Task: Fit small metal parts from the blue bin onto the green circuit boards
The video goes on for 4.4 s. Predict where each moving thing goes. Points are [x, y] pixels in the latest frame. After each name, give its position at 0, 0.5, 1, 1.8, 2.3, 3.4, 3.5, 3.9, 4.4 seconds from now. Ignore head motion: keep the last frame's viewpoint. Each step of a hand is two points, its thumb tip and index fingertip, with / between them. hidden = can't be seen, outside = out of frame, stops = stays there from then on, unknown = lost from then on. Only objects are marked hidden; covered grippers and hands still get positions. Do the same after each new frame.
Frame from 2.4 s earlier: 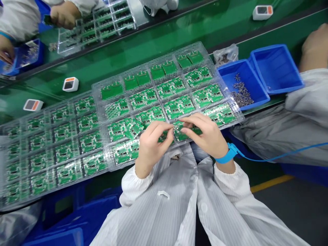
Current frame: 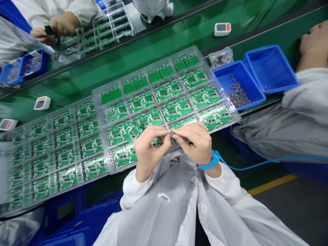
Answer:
small metal part: [171, 133] [172, 136] [172, 135] [172, 138] [173, 137] [176, 138] [176, 137] [177, 129] [163, 139]
left hand: [168, 133]/[171, 133] [167, 133]/[170, 134] [167, 135]/[171, 135] [167, 136]/[171, 135] [168, 137]/[175, 136] [171, 138]/[176, 136] [169, 137]/[175, 136] [156, 134]/[160, 132] [165, 138]/[166, 139]
right hand: [173, 133]/[171, 134] [172, 135]/[172, 138] [173, 135]/[172, 135] [173, 139]/[170, 138] [173, 138]/[171, 139] [176, 137]/[177, 144] [179, 133]/[178, 140] [178, 128]/[180, 130] [162, 140]/[159, 138]

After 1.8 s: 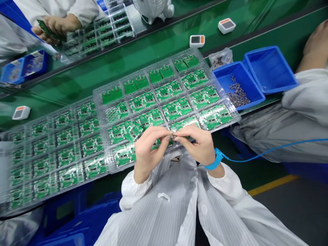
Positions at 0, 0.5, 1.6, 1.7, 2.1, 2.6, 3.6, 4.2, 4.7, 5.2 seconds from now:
green circuit board: [134, 131] [134, 131] [134, 131] [134, 131] [134, 131] [134, 131] [140, 136] [161, 132] [163, 133] [166, 133]
small metal part: [172, 137] [173, 136] [176, 137] [177, 136] [177, 128] [164, 138] [167, 131] [170, 134] [172, 135] [175, 130]
left hand: [168, 135]/[171, 134] [169, 136]/[175, 135] [171, 137]/[177, 135] [170, 136]/[176, 135] [156, 133]/[160, 132] [165, 137]/[166, 138] [142, 130]/[141, 122] [168, 136]/[167, 131] [169, 135]/[169, 136] [166, 138]/[162, 120]
right hand: [173, 138]/[171, 137] [173, 137]/[172, 138] [177, 136]/[177, 143] [179, 132]/[179, 139] [179, 128]/[180, 130] [163, 139]/[159, 137] [166, 133]/[166, 133] [170, 133]/[170, 135] [170, 138]/[172, 136] [175, 128]/[178, 131]

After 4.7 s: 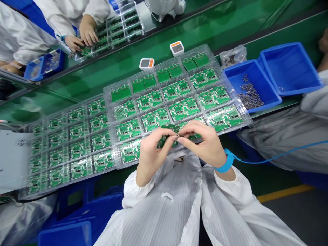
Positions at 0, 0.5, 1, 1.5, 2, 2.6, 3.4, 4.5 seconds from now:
green circuit board: [170, 133] [173, 133] [172, 138] [171, 134] [179, 135] [187, 133] [174, 135] [168, 131]
left hand: [175, 136]/[176, 137] [172, 138]/[169, 120] [173, 139]/[181, 124] [172, 138]/[175, 124] [177, 138]/[176, 123] [184, 137]/[186, 121] [173, 135]/[175, 122] [169, 132]/[169, 118]
right hand: [177, 138]/[178, 137] [181, 129]/[185, 132] [181, 127]/[183, 131] [176, 128]/[181, 127] [190, 130]/[184, 131] [279, 80]/[281, 82] [274, 68]/[277, 66] [269, 88]/[276, 86]

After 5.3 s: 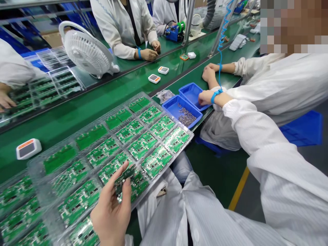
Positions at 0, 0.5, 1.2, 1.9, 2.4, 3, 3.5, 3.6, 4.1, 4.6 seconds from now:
green circuit board: [125, 178] [121, 180] [120, 180] [120, 181] [119, 182] [132, 176] [128, 183] [128, 184] [125, 182] [135, 182]
left hand: [127, 178]/[121, 167] [124, 179]/[116, 167] [123, 180]/[116, 168] [123, 180]/[114, 166] [122, 182]/[112, 169] [142, 175]/[140, 177] [139, 181]/[139, 183] [137, 181]/[138, 184] [131, 184]/[130, 173] [139, 188]/[130, 171]
right hand: [202, 105]/[201, 105] [200, 106]/[201, 105] [202, 104]/[201, 104] [202, 104]/[200, 104] [194, 105]/[195, 102] [146, 173]/[148, 174] [144, 178]/[144, 183] [142, 179]/[143, 184] [139, 180]/[147, 185] [140, 173]/[149, 176]

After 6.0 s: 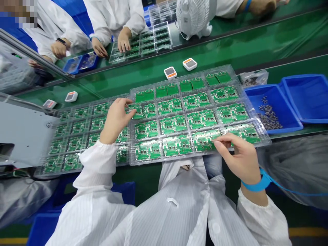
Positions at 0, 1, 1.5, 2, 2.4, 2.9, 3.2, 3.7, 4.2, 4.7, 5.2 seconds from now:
green circuit board: [134, 111] hidden hidden hidden hidden hidden hidden [147, 114] stops
green circuit board: [224, 77] [224, 77] [224, 77] [224, 77] [221, 79] [230, 73] [231, 77] [194, 138] [195, 144] [194, 141] [195, 139]
left hand: [136, 111]/[134, 103] [170, 110]/[168, 105] [217, 77]/[227, 76] [217, 76]/[226, 76] [216, 75]/[224, 76] [226, 72]/[227, 72] [230, 74]/[224, 74] [191, 129]/[189, 124] [194, 144]/[196, 146] [197, 143]/[196, 146] [193, 146]/[197, 144]
right hand: [215, 142]/[215, 146] [203, 152]/[201, 150] [221, 152]/[216, 151] [200, 150]/[198, 146] [216, 148]/[217, 149] [229, 147]/[234, 141] [241, 142]/[235, 138] [214, 139]/[213, 135] [204, 142]/[203, 136] [198, 145]/[196, 141] [197, 147]/[197, 145]

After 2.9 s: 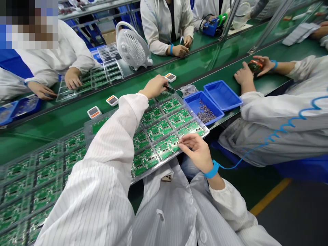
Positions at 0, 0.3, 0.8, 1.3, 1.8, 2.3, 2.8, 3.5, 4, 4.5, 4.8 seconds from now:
green circuit board: [170, 89] [164, 93] [146, 149] [150, 154] [147, 152] [148, 150] [148, 152] [150, 149] [154, 150] stops
left hand: [167, 89]/[168, 88] [164, 91]/[161, 92] [142, 142]/[142, 138] [150, 154]/[153, 155] [151, 152]/[152, 155] [150, 156]/[151, 153] [151, 159]/[144, 145] [148, 154]/[148, 147] [151, 158]/[155, 145] [150, 160]/[156, 146] [150, 162]/[157, 145]
right hand: [177, 145]/[182, 139] [181, 139]/[179, 136] [162, 143]/[161, 141] [156, 149]/[153, 144] [152, 154]/[147, 151] [151, 156]/[151, 154] [155, 153]/[154, 154] [155, 152]/[159, 158] [160, 145]/[165, 151] [158, 146]/[164, 153] [158, 147]/[163, 153]

